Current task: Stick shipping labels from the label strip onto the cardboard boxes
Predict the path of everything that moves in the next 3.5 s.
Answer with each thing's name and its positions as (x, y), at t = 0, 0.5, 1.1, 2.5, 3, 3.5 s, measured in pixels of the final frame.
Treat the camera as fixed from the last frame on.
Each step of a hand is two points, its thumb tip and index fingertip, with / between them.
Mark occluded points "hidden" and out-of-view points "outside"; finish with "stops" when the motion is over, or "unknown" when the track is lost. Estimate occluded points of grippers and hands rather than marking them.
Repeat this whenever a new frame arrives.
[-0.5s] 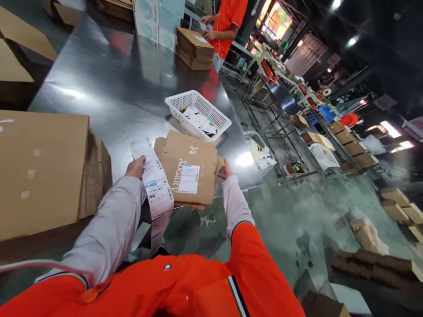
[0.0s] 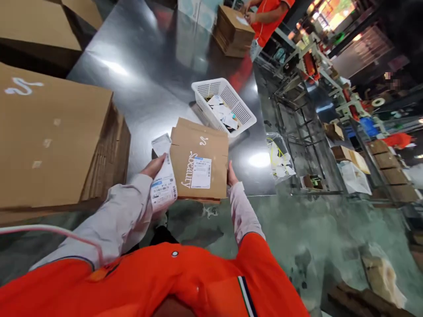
strip of shipping labels: (164, 175) (159, 180) outside outside outside outside
flat cardboard box: (46, 141) (46, 141) (46, 141) hidden outside (176, 163)
right hand: (231, 157)/(220, 164) (232, 171)/(227, 172) outside/(6, 264) unknown

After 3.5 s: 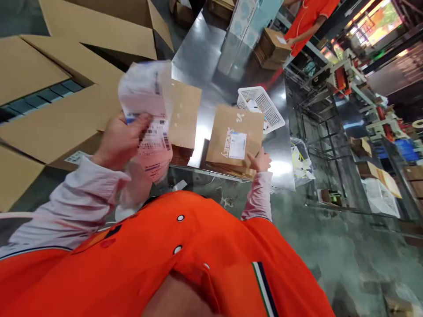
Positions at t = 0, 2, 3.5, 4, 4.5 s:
strip of shipping labels: (149, 119) (130, 118) (144, 169) (159, 149) (175, 127)
flat cardboard box: (236, 137) (240, 146) hidden hidden hidden
flat cardboard box: (182, 114) (174, 103) (230, 143) (230, 143) hidden
flat cardboard box: hidden hidden (153, 112) (168, 109) (235, 142)
left hand: (155, 116)/(154, 117) (127, 94)/(133, 102) (144, 178)/(148, 174) unknown
right hand: (244, 145)/(250, 138) (207, 129)/(209, 124) (151, 112)/(155, 93) (187, 129)/(190, 124) (224, 152)/(228, 143)

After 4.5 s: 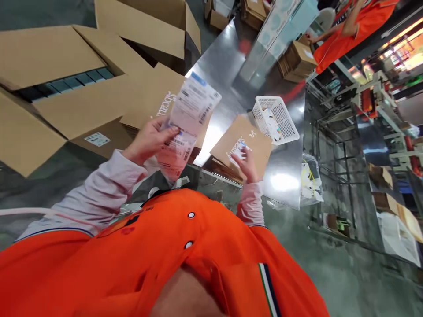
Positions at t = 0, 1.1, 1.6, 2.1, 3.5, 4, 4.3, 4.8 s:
strip of shipping labels: (186, 123) (158, 161) (165, 139) (173, 111) (135, 134) (157, 102) (185, 115) (176, 157)
flat cardboard box: (161, 101) (161, 101) (211, 126) (246, 144) (247, 149) (247, 149) hidden hidden
flat cardboard box: hidden hidden hidden (192, 113) (192, 113) (194, 110) (246, 142) (246, 149)
left hand: (184, 130)/(181, 127) (156, 175)/(161, 170) unknown
right hand: (230, 156)/(237, 148) (166, 105)/(174, 91) unknown

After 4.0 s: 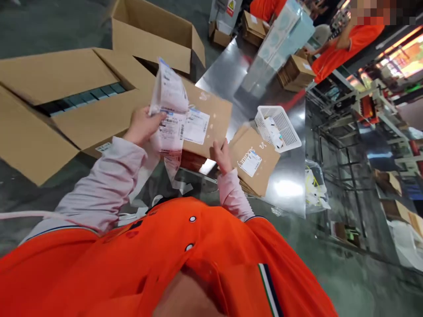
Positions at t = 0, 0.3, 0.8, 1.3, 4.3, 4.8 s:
strip of shipping labels: (170, 116) (197, 129) (188, 167) (179, 152) (159, 138) (212, 133)
flat cardboard box: (202, 122) (251, 150) (252, 158) (252, 158) hidden hidden
left hand: (168, 115)/(166, 115) (197, 137)/(194, 133) (194, 155)/(191, 152) (188, 150)/(187, 148) (152, 123)/(152, 126) (214, 121)/(215, 126)
right hand: (224, 142)/(228, 137) (253, 163)/(261, 159) (189, 161)/(191, 152) (186, 122)/(188, 123) unknown

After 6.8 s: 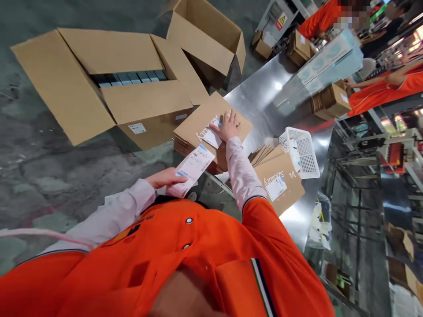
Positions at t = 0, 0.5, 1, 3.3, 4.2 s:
strip of shipping labels: (191, 171) (195, 133) (217, 139) (216, 142) (197, 164)
flat cardboard box: (213, 129) (225, 130) hidden hidden hidden
flat cardboard box: hidden hidden (238, 144) (279, 180) (278, 182)
left hand: (189, 180)/(189, 178) (197, 120)/(195, 119) (222, 140)/(219, 134) (221, 152)/(217, 146) (207, 152)/(195, 157)
right hand: (213, 123)/(226, 114) (227, 155)/(236, 154) unknown

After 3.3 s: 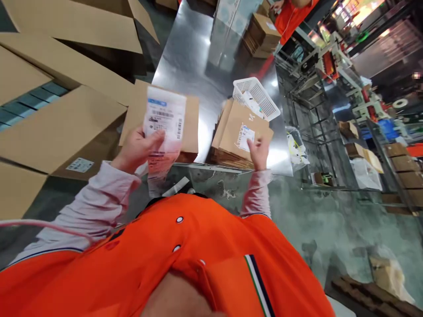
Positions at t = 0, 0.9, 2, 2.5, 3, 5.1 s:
strip of shipping labels: (163, 130) (163, 162) (125, 147) (121, 109) (175, 141) hidden
flat cardboard box: (187, 122) (187, 122) (187, 122) (175, 95) (250, 135) hidden
flat cardboard box: hidden hidden hidden hidden (146, 117) (242, 108)
left hand: (173, 137)/(170, 134) (164, 145)/(155, 157) (137, 166)/(137, 167) (117, 96)/(127, 101) (173, 152)/(169, 144) unknown
right hand: (239, 139)/(243, 136) (163, 147)/(165, 146) (167, 157)/(166, 142) (205, 135)/(212, 127) (190, 146)/(193, 145) (260, 137)/(261, 130)

